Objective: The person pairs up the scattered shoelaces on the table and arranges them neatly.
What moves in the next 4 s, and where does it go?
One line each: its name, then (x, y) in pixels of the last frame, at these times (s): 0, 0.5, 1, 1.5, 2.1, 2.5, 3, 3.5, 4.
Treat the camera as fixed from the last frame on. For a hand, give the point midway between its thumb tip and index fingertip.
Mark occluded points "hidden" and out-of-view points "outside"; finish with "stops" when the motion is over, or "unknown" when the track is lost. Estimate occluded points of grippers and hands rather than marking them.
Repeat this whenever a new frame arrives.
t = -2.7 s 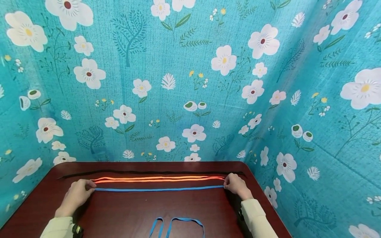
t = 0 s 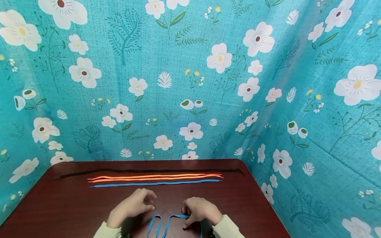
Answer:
blue shoelace: (168, 221) (170, 218) (168, 207) (166, 202) (166, 195) (164, 192) (162, 188) (162, 186) (161, 184)
left hand: (159, 205) (174, 213) (170, 208) (163, 201) (149, 198) (140, 195) (129, 191) (120, 189) (107, 187)
right hand: (187, 221) (181, 219) (174, 207) (177, 206) (190, 194) (200, 189) (212, 185) (221, 183) (227, 183)

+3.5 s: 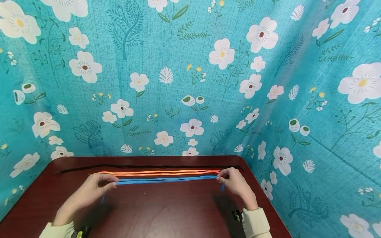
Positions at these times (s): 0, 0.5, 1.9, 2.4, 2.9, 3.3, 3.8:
left hand: (121, 184) (108, 183) (92, 182) (93, 190) (93, 187) stops
right hand: (221, 180) (228, 179) (230, 182) (227, 184) (224, 182) stops

